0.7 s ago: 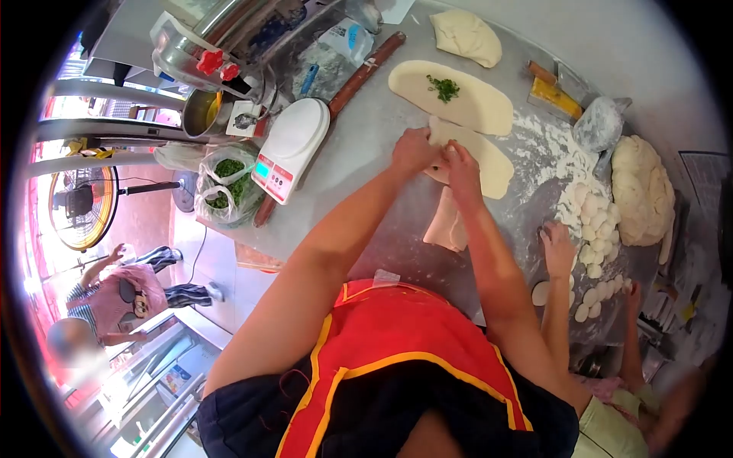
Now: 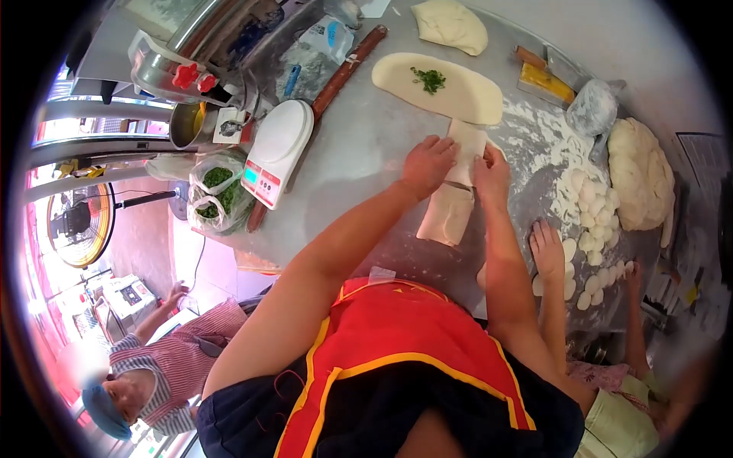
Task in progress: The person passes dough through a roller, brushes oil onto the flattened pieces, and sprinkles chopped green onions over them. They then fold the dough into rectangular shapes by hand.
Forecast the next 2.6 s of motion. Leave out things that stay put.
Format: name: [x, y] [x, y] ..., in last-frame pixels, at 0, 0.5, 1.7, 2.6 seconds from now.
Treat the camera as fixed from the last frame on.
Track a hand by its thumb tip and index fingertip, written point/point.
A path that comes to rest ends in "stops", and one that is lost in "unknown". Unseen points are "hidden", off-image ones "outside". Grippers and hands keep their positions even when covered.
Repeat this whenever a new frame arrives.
flattened dough piece: [464, 153] [477, 156] [452, 170] [355, 402]
left hand: [450, 163]/[457, 147] [462, 171]/[471, 156] [383, 300]/[382, 289] [332, 413]/[333, 412]
right hand: [477, 157]/[487, 147] [493, 163]/[499, 164] [446, 155]/[465, 127] [365, 408]/[355, 404]

